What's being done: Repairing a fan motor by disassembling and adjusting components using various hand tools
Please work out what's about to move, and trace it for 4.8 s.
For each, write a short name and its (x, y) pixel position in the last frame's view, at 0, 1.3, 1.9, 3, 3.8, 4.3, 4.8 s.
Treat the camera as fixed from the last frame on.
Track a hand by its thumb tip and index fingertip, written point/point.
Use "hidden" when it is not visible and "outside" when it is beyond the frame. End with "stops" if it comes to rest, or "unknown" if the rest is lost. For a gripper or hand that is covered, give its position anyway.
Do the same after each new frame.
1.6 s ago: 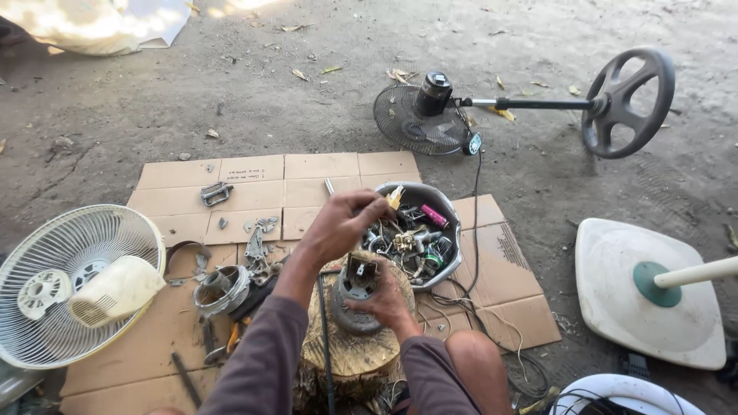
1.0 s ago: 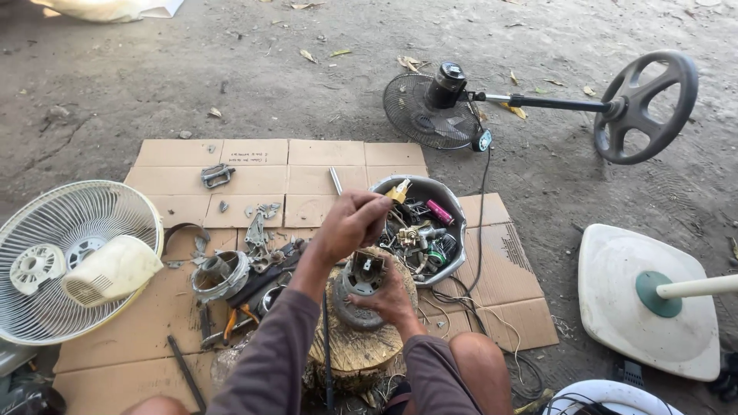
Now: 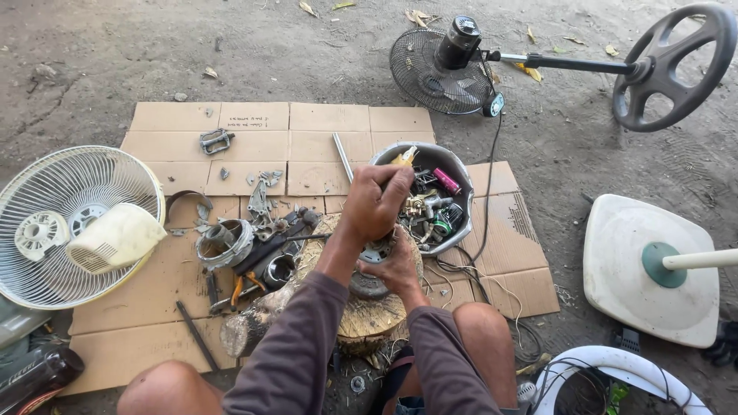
black-handled screwdriver: (384, 190) (362, 195) (283, 292) (350, 321) stops
black T-handle socket wrench: (319, 239) (319, 239) (319, 239) (316, 281) (328, 275) (342, 266) (329, 269)
left hand: (406, 165)/(405, 198) (379, 169)/(379, 204) (296, 280)/(281, 288) (323, 312)/(315, 309) (312, 339)/(314, 293) (325, 344)/(324, 300) (317, 336)/(307, 296)

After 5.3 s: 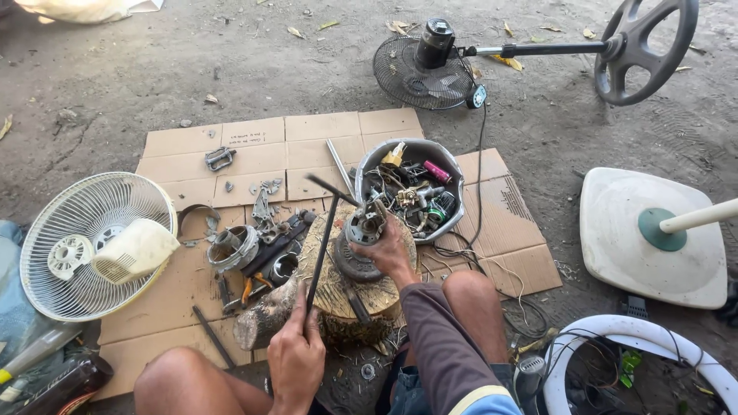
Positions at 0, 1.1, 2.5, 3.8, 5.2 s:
black T-handle socket wrench: (321, 256) (328, 252) (311, 228) (326, 252) (337, 256)
left hand: (311, 317)/(303, 283) (319, 306)/(314, 269) (313, 307)/(298, 267) (320, 312)/(311, 274) (328, 310)/(322, 273)

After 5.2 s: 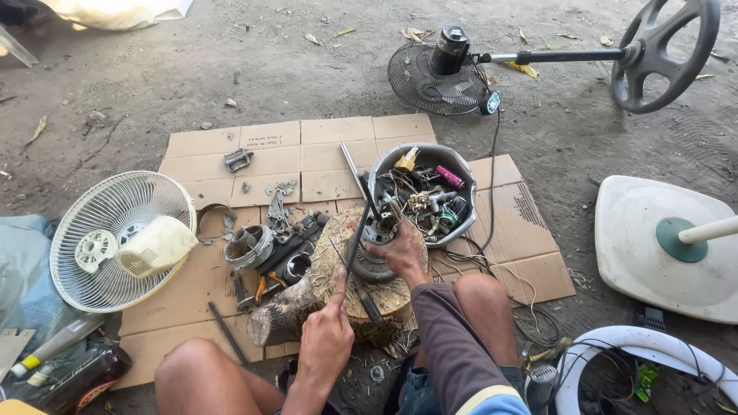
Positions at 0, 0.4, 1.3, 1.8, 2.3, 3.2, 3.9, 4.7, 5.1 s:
black T-handle socket wrench: (353, 254) (345, 257) (345, 254) (347, 253) (347, 253) (338, 253) (352, 258) (347, 253) (345, 252)
left hand: (341, 306)/(337, 269) (332, 305)/(324, 269) (332, 297)/(324, 263) (337, 308)/(332, 269) (340, 308)/(333, 269) (329, 315)/(323, 275) (340, 305)/(334, 274) (338, 306)/(332, 266) (339, 306)/(332, 268)

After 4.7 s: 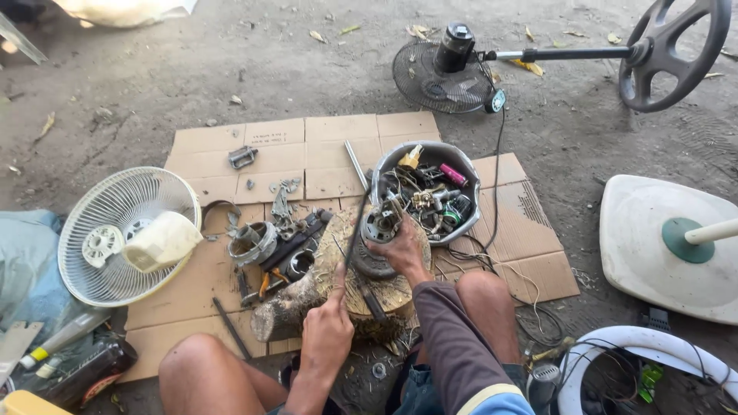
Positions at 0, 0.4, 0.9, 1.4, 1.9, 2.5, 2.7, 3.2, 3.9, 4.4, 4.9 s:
black-handled screwdriver: (366, 292) (366, 292) (366, 292) (366, 292) (366, 292) (361, 295) (344, 291) (339, 225) (374, 201) stops
black T-handle socket wrench: (351, 248) (348, 247) (336, 244) (306, 266) (335, 270) (352, 284) stops
left hand: (340, 300)/(335, 261) (341, 301)/(335, 263) (340, 297)/(330, 262) (313, 305)/(300, 284) (340, 304)/(334, 281) (385, 309)/(370, 295) (345, 301)/(343, 289) (331, 230)/(321, 226) (369, 199)/(358, 203) stops

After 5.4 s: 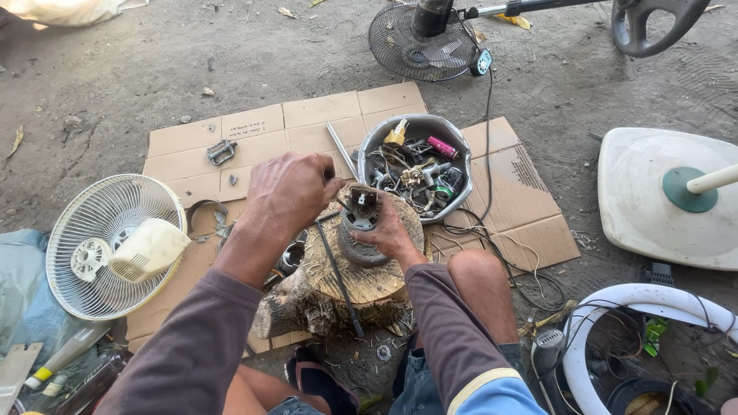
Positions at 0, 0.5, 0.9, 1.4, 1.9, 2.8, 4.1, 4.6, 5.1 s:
black-handled screwdriver: (333, 193) (335, 191) (340, 188) (345, 191) (343, 190) hidden (327, 171) stops
left hand: (334, 179)/(326, 187) (335, 180)/(329, 186) (335, 184)/(332, 174) (340, 176)/(333, 172) (338, 161)/(323, 168) (359, 153)/(354, 158) (345, 170)/(334, 182) (347, 178)/(343, 180) (350, 180)/(341, 184)

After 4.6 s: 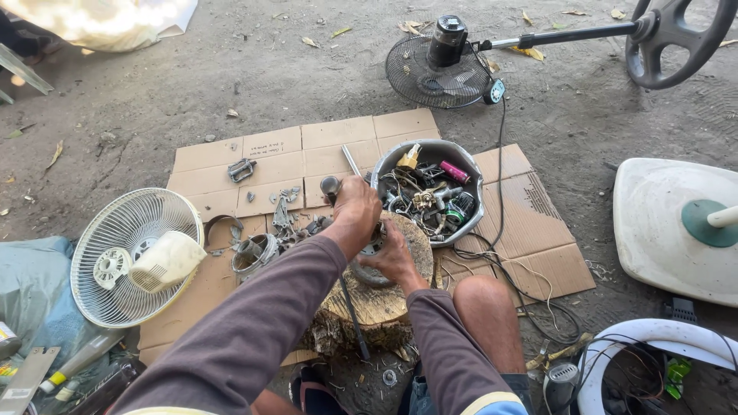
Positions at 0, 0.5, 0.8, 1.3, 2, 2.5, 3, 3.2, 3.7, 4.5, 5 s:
small metal fan motor: (374, 240) (377, 231) (383, 235) (386, 231) (384, 232) (372, 229) (374, 228) (373, 226) (382, 228) stops
black-handled screwdriver: (339, 195) (339, 190) (348, 188) (342, 195) (337, 201) (303, 209) (256, 240) (335, 220) (371, 176) (362, 201) (369, 211)
left hand: (357, 200)/(353, 201) (360, 201)/(351, 205) (367, 198)/(354, 200) (361, 203)/(352, 205) (364, 208)/(356, 210) (340, 212)/(337, 218) (317, 229)/(318, 232) (335, 218)/(346, 223) (371, 184)/(380, 163) (369, 216)/(367, 203) (368, 217)/(373, 209)

